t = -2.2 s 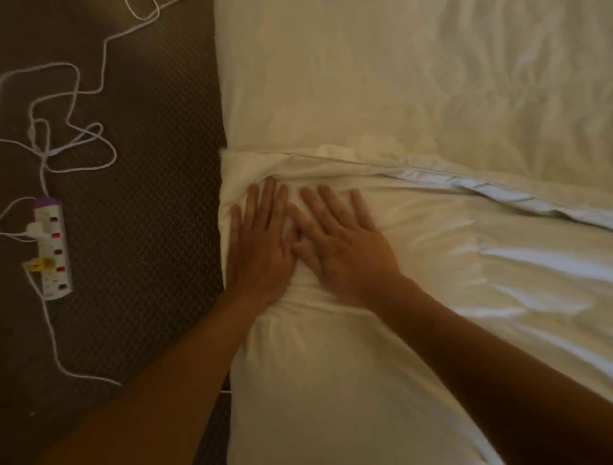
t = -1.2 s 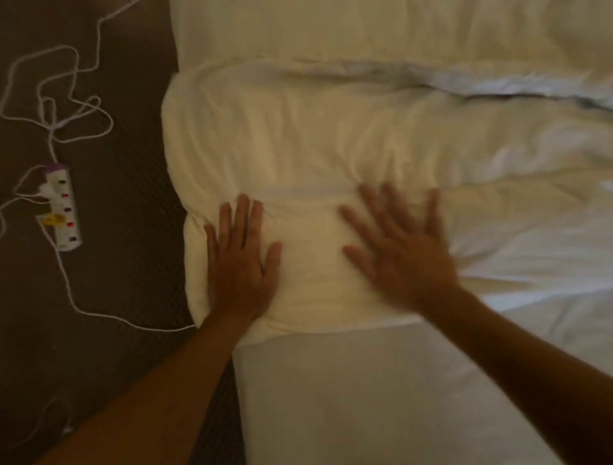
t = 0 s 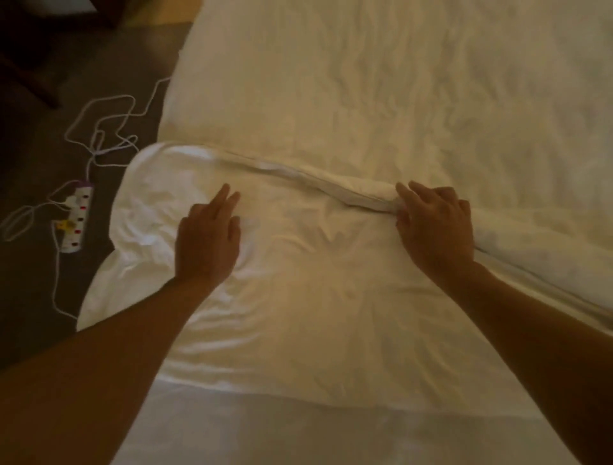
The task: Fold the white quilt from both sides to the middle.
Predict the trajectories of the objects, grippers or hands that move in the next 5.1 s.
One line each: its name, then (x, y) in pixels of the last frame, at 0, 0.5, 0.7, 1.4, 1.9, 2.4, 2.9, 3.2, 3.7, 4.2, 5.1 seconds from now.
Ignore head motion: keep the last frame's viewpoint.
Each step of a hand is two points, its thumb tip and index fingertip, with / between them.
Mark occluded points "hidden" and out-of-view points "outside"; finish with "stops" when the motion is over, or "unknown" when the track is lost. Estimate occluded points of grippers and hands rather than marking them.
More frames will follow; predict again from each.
white quilt: (369, 197) (367, 168) (353, 159) (335, 167) (344, 182) (326, 201) (352, 224) (368, 235) (389, 240) (482, 216) (598, 170)
left hand: (233, 221)/(234, 196) (291, 139)/(289, 147) (291, 128)/(288, 135) (280, 153)/(281, 142) (285, 176)/(275, 153) (284, 241)/(280, 214) (297, 262)/(284, 231) (361, 298)/(346, 257) (368, 326)/(355, 287) (382, 321)/(360, 281) (539, 150)/(522, 152)
right hand: (405, 210)/(403, 187) (435, 132)/(427, 137) (414, 113)/(415, 121) (378, 126)/(378, 107) (408, 182)/(425, 156) (316, 203)/(326, 173) (440, 290)/(462, 255) (387, 311)/(398, 266) (450, 338)/(461, 295) (502, 335)/(481, 292) outside

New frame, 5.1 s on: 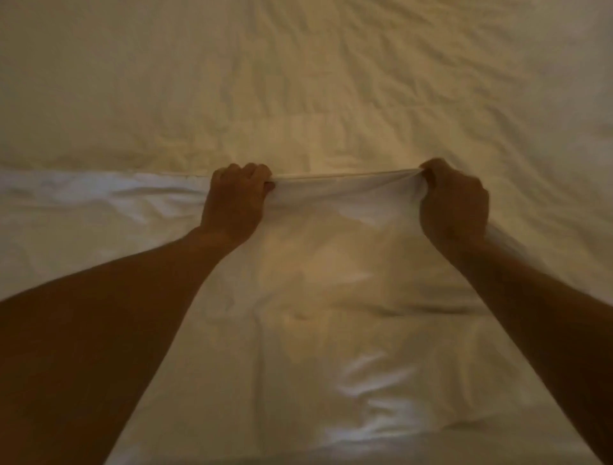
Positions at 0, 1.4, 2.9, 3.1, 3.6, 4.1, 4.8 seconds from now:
white quilt: (316, 197) (266, 184) (292, 252) (299, 271) (352, 269) (290, 304) (118, 322)
left hand: (265, 179)/(261, 180) (227, 205)/(205, 181) (237, 313)/(228, 275) (284, 364)/(277, 323) (309, 372)/(281, 324) (274, 455)/(279, 391) (41, 460)/(39, 407)
right hand: (439, 176)/(428, 169) (257, 217)/(263, 190) (318, 298)/(335, 254) (289, 362)/(287, 321) (407, 365)/(418, 315) (375, 451)/(352, 399) outside/(157, 416)

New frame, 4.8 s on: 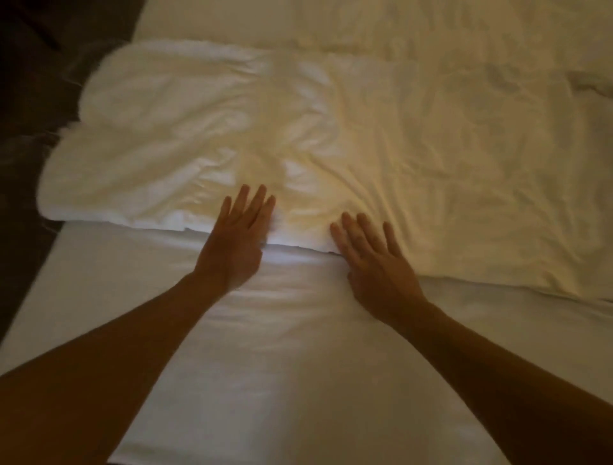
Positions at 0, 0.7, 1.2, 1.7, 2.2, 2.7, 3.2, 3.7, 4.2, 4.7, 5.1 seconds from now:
white quilt: (350, 129) (269, 137) (265, 145) (380, 135) outside outside outside outside outside outside outside
left hand: (254, 240)/(266, 195) (164, 233)/(169, 184) (142, 231)/(128, 183) (297, 254)/(271, 208) outside outside outside outside outside/(612, 62) outside/(576, 80) outside
right hand: (359, 264)/(342, 226) (280, 256)/(251, 217) (221, 258)/(203, 225) (353, 262)/(354, 220) outside outside outside outside outside outside outside

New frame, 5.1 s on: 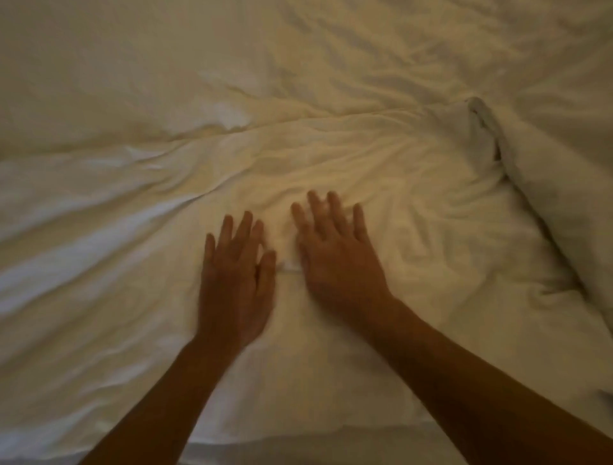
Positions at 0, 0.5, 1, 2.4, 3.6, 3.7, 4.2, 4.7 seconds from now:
white quilt: (306, 182) (329, 220) (318, 283) (282, 315) (535, 283) (594, 295) outside outside
left hand: (268, 256)/(259, 225) (289, 295)/(261, 246) (287, 367)/(274, 320) (296, 452)/(309, 403) (483, 456)/(464, 402) (514, 462)/(486, 396) outside outside
right hand: (307, 248)/(303, 210) (416, 273)/(439, 234) (368, 384)/(378, 329) (353, 455)/(342, 400) (585, 447)/(545, 398) outside/(592, 415) outside outside

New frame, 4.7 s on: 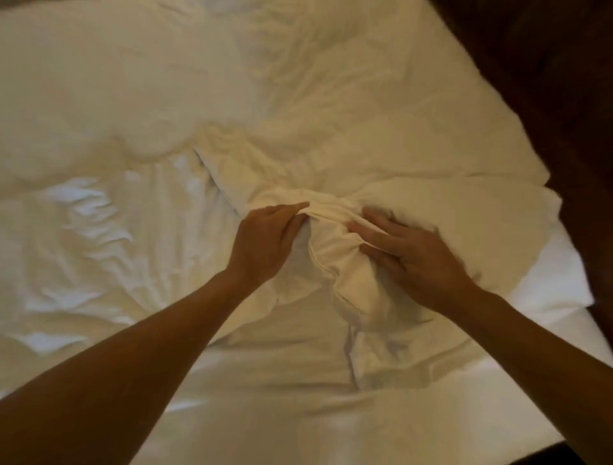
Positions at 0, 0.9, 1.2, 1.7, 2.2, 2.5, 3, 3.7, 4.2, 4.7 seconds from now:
white quilt: (283, 177) (315, 75) (341, 76) (346, 108) (332, 94) (313, 95) (284, 110) (309, 109) (342, 116) (357, 116)
left hand: (301, 210)/(305, 202) (313, 89)/(304, 82) (343, 10)/(332, 7) (339, 81)/(324, 73) (326, 65)/(321, 74) (313, 56)/(296, 46) (278, 150)/(261, 125) (300, 114)/(275, 99) (344, 129)/(323, 112) (377, 176)/(352, 158)
right hand: (365, 244)/(348, 221) (394, 57)/(396, 23) outside (405, 77)/(414, 54) (413, 41)/(420, 10) (361, 76)/(368, 53) (274, 143)/(272, 125) (350, 82)/(360, 60) (370, 92)/(375, 68) (423, 126)/(425, 100)

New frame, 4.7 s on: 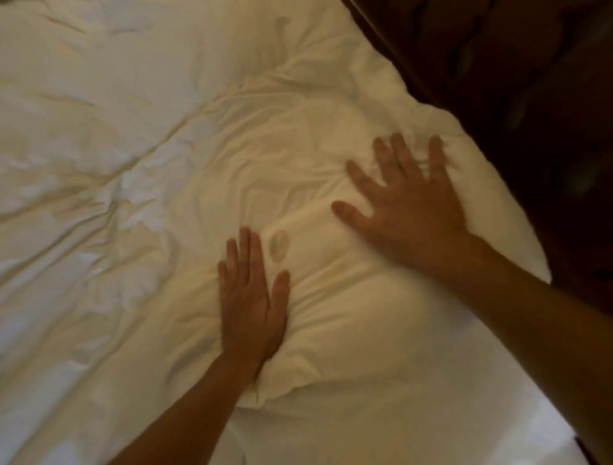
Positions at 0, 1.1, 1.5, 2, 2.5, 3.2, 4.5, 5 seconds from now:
white quilt: (249, 187) (109, 264) (34, 304) outside outside (115, 224) outside outside
left hand: (281, 270)/(255, 236) (102, 392)/(78, 354) (114, 415)/(91, 367) (29, 427)/outside (11, 419)/outside (96, 274)/(69, 240) (53, 300)/(7, 195) unknown
right hand: (337, 207)/(347, 162) (135, 353)/(139, 299) (164, 367)/(186, 316) (93, 385)/(135, 332) (51, 381)/(67, 328) (130, 228)/(146, 180) (109, 327)/(144, 240) unknown

